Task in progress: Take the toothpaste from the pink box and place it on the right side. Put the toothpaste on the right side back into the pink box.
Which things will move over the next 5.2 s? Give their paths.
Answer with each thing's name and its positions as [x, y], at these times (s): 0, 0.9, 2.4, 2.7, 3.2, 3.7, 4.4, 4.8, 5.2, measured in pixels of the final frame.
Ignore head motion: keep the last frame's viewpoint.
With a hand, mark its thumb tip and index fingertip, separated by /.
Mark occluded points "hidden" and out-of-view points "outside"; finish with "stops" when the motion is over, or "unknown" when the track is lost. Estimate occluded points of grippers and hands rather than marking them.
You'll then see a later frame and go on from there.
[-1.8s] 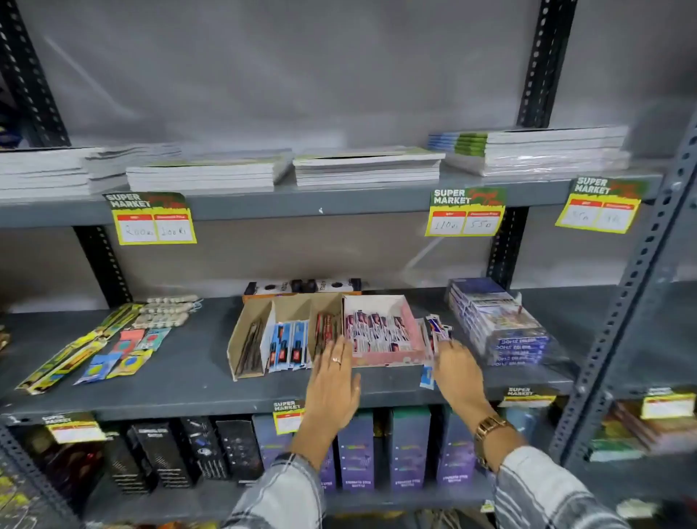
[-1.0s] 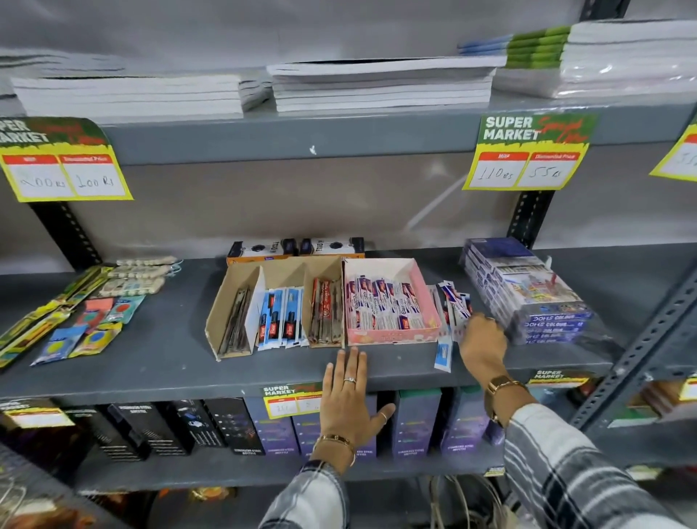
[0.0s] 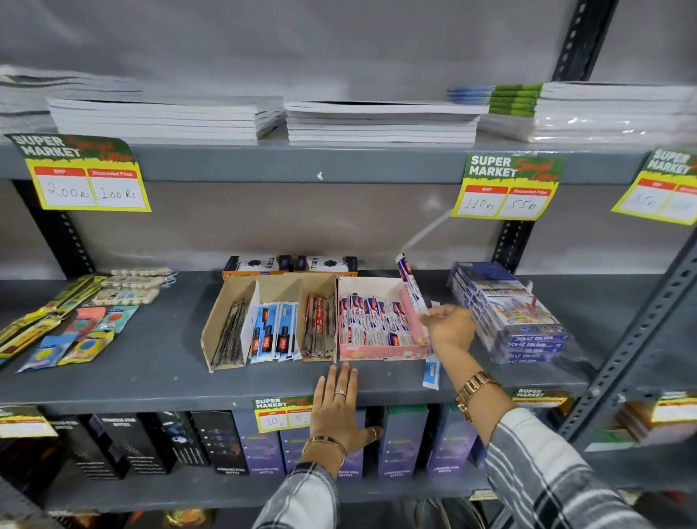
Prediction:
white and purple toothpaste packet: [413, 290] [395, 314] hidden hidden hidden hidden hidden hidden hidden
white and purple toothpaste packet: [437, 320] [437, 320] [440, 298] [401, 291] [391, 312] hidden hidden hidden hidden
left hand: [381, 414]/[350, 356] [394, 459]/[353, 401] [368, 409]/[352, 357] [363, 402]/[353, 358] [362, 404]/[354, 359] [364, 404]/[355, 359] [363, 406]/[356, 363] [367, 414]/[358, 362] [368, 422]/[358, 365]
right hand: [422, 317]/[425, 314] [384, 324]/[399, 321] [446, 322]/[444, 328] [413, 317]/[408, 314] [389, 327]/[391, 328] [435, 310]/[431, 310] [434, 345]/[445, 345] [435, 342]/[442, 339] [444, 341]/[439, 337]

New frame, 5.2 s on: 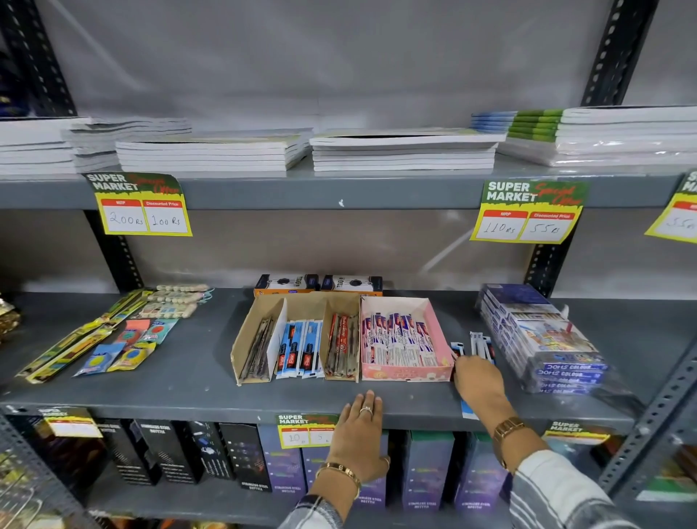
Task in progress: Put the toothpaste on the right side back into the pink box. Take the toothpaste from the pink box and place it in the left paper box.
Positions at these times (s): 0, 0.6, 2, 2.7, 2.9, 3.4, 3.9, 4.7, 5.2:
white and purple toothpaste packet: [476, 346] [466, 327] [416, 338] hidden hidden hidden hidden hidden hidden
blue toothpaste packet: [458, 365] [458, 365] [458, 365] [458, 365] [455, 374] [460, 376] [467, 358] [277, 329] [263, 331]
left hand: [389, 446]/[380, 386] [388, 448]/[379, 387] [387, 450]/[378, 386] [391, 438]/[385, 384] [396, 444]/[387, 386] [398, 450]/[388, 386] [390, 442]/[384, 385] [276, 430]/[261, 382] [274, 440]/[260, 382]
right hand: [470, 365]/[465, 361] [491, 356]/[486, 354] [412, 348]/[426, 348] [469, 369]/[479, 367] [465, 379]/[478, 373] [470, 386]/[480, 378] [458, 364]/[470, 374] [318, 333]/[312, 339] [304, 344]/[301, 346]

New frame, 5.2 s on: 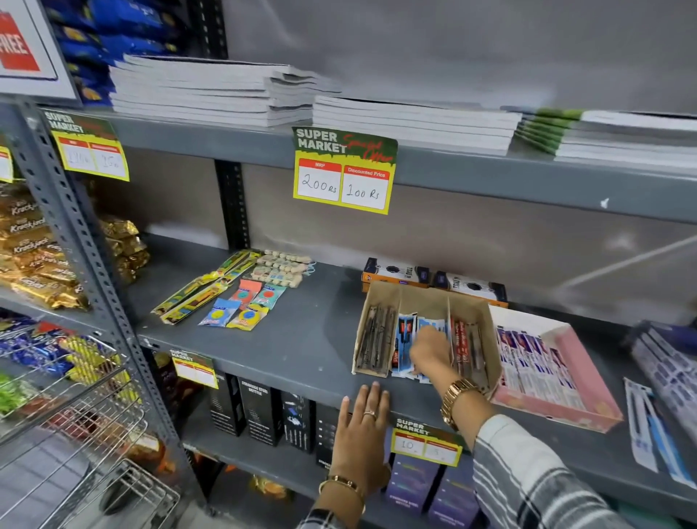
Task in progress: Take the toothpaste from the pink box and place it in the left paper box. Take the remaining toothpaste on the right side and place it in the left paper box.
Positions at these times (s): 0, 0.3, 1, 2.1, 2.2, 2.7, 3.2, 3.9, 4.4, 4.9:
blue toothpaste packet: [638, 423] [638, 423] [638, 423] [649, 398] [639, 402] [576, 356] [444, 329] [423, 337] [430, 352] hidden
left hand: [391, 443]/[383, 377] [390, 446]/[382, 378] [440, 458]/[422, 388] [508, 483]/[491, 402] [504, 484]/[490, 403] [455, 446]/[451, 392] [410, 436]/[410, 385] [405, 426]/[409, 386] [418, 429]/[413, 394] [500, 466]/[500, 406]
right hand: [426, 345]/[420, 346] [426, 340]/[418, 339] [593, 380]/[585, 369] [663, 431]/[657, 425] [662, 430]/[664, 430] [586, 382]/[580, 378] [455, 342]/[451, 335] [425, 343]/[419, 341] [461, 332]/[451, 331] [618, 393]/[616, 389]

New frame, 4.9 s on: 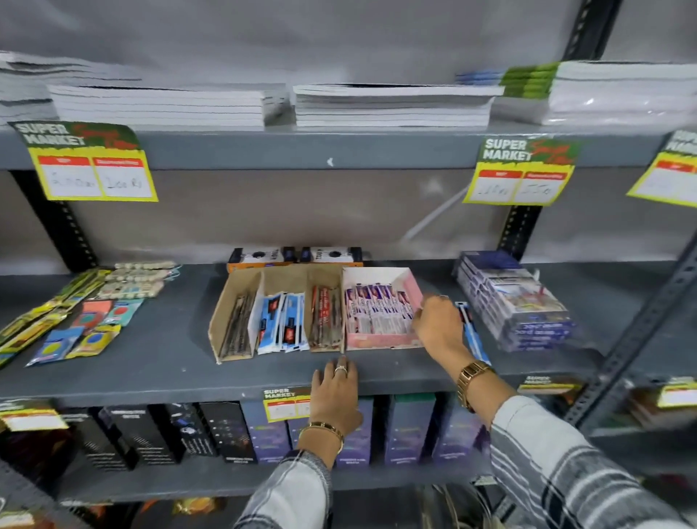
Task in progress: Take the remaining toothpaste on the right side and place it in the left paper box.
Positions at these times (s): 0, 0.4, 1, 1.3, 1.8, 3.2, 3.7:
blue toothpaste packet: [472, 333] [466, 311] [444, 314] [450, 308] [411, 275] [273, 308] [269, 321]
left hand: [354, 400]/[350, 350] [374, 407]/[367, 352] [371, 400]/[368, 349] [371, 400]/[368, 349] [369, 400]/[367, 348] [275, 414]/[273, 370] [271, 398]/[266, 355]
right hand: [428, 312]/[430, 310] [470, 336]/[471, 330] [456, 332]/[457, 327] [458, 334]/[458, 330] [426, 312]/[428, 305] [279, 313]/[280, 311] [282, 309]/[278, 294]

